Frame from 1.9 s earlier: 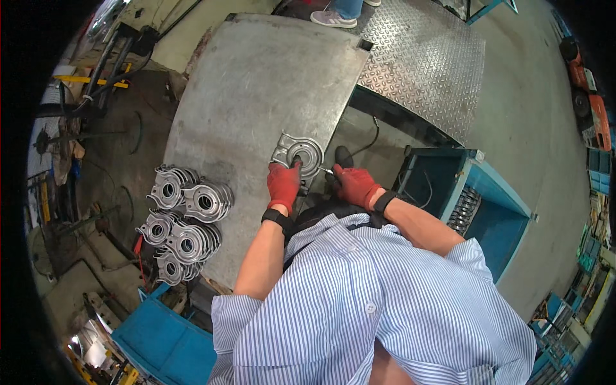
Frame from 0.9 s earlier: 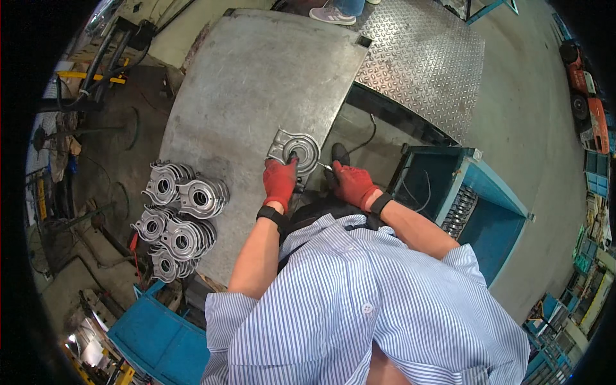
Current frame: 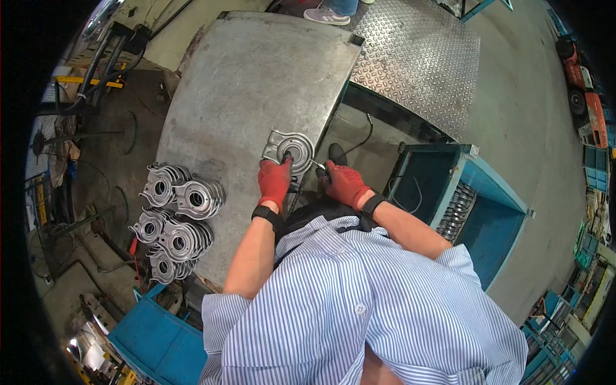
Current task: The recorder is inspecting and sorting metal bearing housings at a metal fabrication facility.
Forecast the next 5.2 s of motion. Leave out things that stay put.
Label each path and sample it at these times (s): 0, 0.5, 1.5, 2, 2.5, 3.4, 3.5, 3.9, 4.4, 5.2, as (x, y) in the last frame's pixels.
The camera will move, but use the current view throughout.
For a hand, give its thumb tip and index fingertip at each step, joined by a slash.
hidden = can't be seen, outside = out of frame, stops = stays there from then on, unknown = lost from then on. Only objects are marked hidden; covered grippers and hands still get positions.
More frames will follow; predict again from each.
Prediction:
handheld deburring tool: (322, 168) (323, 169) (322, 169) (327, 165) (326, 166) (342, 136) (341, 134) (385, 133) (402, 135) (393, 131)
stamped metal bearing housing: (291, 153) (290, 152) (288, 152) (288, 154) (293, 154) (192, 203) stops
stamped metal bearing housing: hidden hidden hidden hidden hidden hidden hidden hidden (101, 21) (125, 6)
left hand: (291, 158)/(271, 160) (290, 157)/(272, 158) (286, 158)/(272, 160) (289, 158)/(279, 152) (291, 160)/(273, 161) (176, 193)/(164, 205) (163, 176)/(149, 185) (124, 15)/(107, 25) unknown
right hand: (324, 181)/(330, 170) (325, 182)/(330, 169) (325, 180)/(329, 169) (328, 178)/(332, 166) (330, 178)/(330, 162) (349, 150)/(351, 136) (353, 148)/(354, 135) (380, 138)/(387, 127) (394, 137)/(401, 130) (389, 133)/(391, 129)

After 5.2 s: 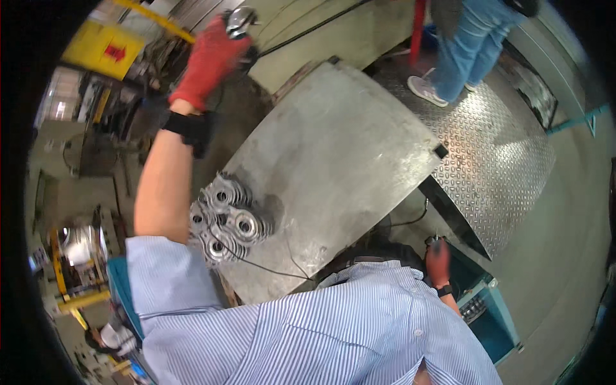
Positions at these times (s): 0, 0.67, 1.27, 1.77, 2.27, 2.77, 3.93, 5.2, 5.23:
handheld deburring tool: (434, 243) (426, 242) (408, 249) (405, 255) (367, 261) (345, 265) stops
stamped metal bearing housing: (239, 21) (323, 189) (339, 203) (339, 200) (316, 238) (321, 239) stops
stamped metal bearing housing: (241, 25) (327, 191) (339, 207) stops
left hand: (248, 38)/(236, 22) (321, 189)/(319, 182) (325, 208)/(314, 205) (326, 199)/(324, 195) (310, 245)/(303, 246) (319, 241)/(304, 237) (318, 239)/(310, 230) stops
right hand: (430, 243)/(434, 240) (419, 243)/(423, 239) (403, 254)/(411, 244) (399, 260)/(405, 253) (365, 271)/(371, 255) (343, 273)/(349, 261) stops

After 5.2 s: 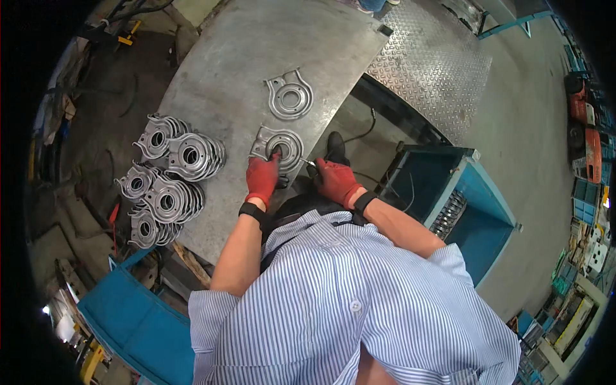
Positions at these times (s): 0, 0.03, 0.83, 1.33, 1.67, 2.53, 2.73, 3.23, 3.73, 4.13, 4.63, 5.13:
handheld deburring tool: (314, 167) (314, 168) (335, 160) (337, 156) (342, 141) (337, 143) stops
stamped metal bearing housing: (280, 150) (280, 149) (270, 187) (206, 243) stops
stamped metal bearing housing: (290, 97) (290, 97) (290, 97) (290, 97) (290, 97) (305, 120) stops
left hand: (277, 154)/(262, 157) (276, 154)/(263, 154) (269, 190)/(252, 189) (205, 249)/(195, 260) (240, 171)/(232, 170) (301, 125)/(279, 129) (302, 125)/(280, 127) (301, 125)/(280, 127) (302, 124)/(279, 126) (302, 125)/(279, 127) (301, 126)/(278, 127) (306, 123)/(280, 127)
right hand: (316, 178)/(319, 166) (316, 178)/(320, 166) (334, 171)/(337, 151) (336, 167)/(337, 148) (343, 155)/(347, 138) (340, 154)/(342, 142) (339, 154)/(342, 143) (339, 155)/(342, 145) (336, 155)/(340, 143) stops

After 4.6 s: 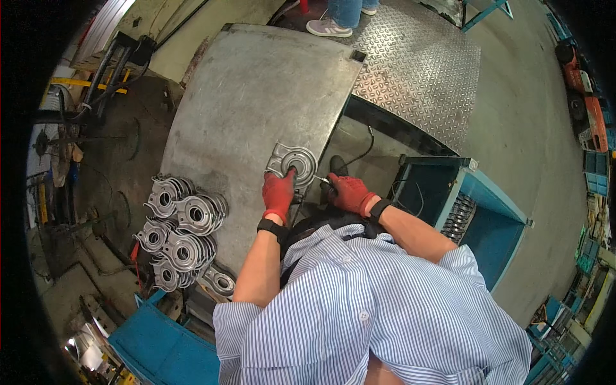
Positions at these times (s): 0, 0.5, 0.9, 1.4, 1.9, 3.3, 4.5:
handheld deburring tool: (327, 182) (332, 182) (353, 177) (342, 191) (342, 195) (356, 143) (415, 138)
stamped metal bearing housing: (295, 165) (297, 165) (285, 198) (219, 293) (213, 286) stops
left hand: (293, 170)/(274, 171) (297, 167)/(275, 172) (288, 198)/(267, 202) (229, 290)/(210, 290) (238, 272)/(206, 279) (123, 108)/(100, 98) outside
right hand: (329, 194)/(332, 178) (331, 192)/(332, 176) (345, 188)/(347, 169) (341, 199)/(338, 183) (339, 203)/(339, 186) (357, 154)/(360, 140) (414, 135)/(411, 136)

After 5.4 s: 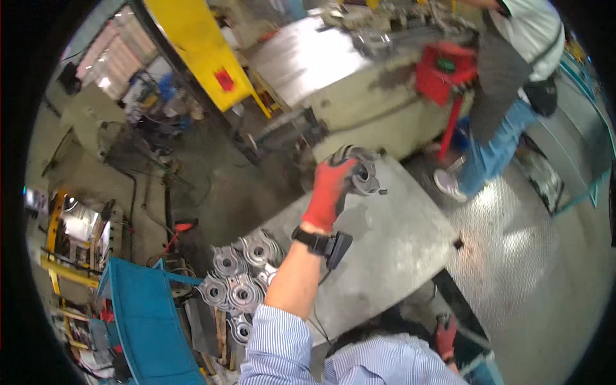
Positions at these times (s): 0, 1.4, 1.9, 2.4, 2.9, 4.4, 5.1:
handheld deburring tool: (444, 321) (386, 319) (373, 334) (359, 332) (356, 333) (359, 334) (373, 332)
stamped metal bearing housing: (357, 168) (362, 285) (335, 310) (338, 313) (338, 313) (341, 311) (335, 321)
stamped metal bearing housing: (361, 174) (361, 287) stops
left hand: (354, 162)/(352, 157) (351, 284)/(345, 279) (324, 316)/(319, 318) (335, 314)/(329, 314) (335, 313)/(330, 308) (337, 314)/(330, 309) (333, 324)/(326, 316)
right hand: (443, 319)/(447, 315) (383, 326)/(392, 319) (369, 340)/(378, 328) (357, 344)/(363, 332) (355, 343)/(361, 333) (355, 341)/(362, 332) (368, 339)/(375, 325)

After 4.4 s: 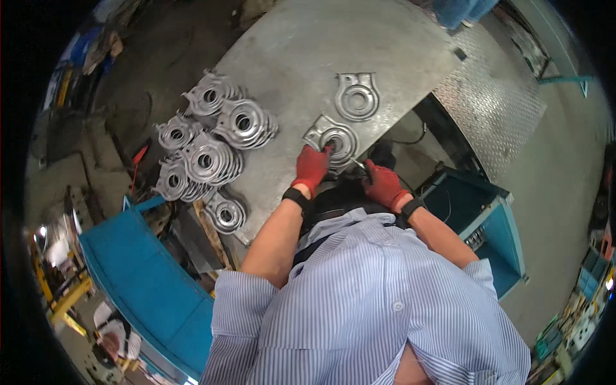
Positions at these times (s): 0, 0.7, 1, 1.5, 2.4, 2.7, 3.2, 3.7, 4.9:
handheld deburring tool: (364, 169) (380, 165) (389, 173) (385, 178) (397, 158) (389, 150) (388, 150) (389, 151) (390, 155)
stamped metal bearing housing: (334, 142) (332, 154) (268, 210) (222, 210) stops
stamped metal bearing housing: (356, 99) (356, 99) (356, 99) (356, 99) (367, 113) (369, 116) stops
left hand: (331, 147)/(319, 145) (330, 159)/(318, 153) (268, 216)/(254, 211) (214, 220)/(202, 220) (361, 119)/(340, 113) (364, 121)/(344, 117) (364, 122)/(344, 116) (366, 120)/(346, 114) (369, 124)/(346, 120)
right hand: (363, 180)/(367, 167) (376, 175)/(380, 155) (387, 182)/(389, 165) (383, 188)/(388, 171) (398, 170)/(403, 152) (388, 161)/(394, 150) (386, 163)/(393, 153) (385, 162)/(392, 151) (388, 164)/(393, 145)

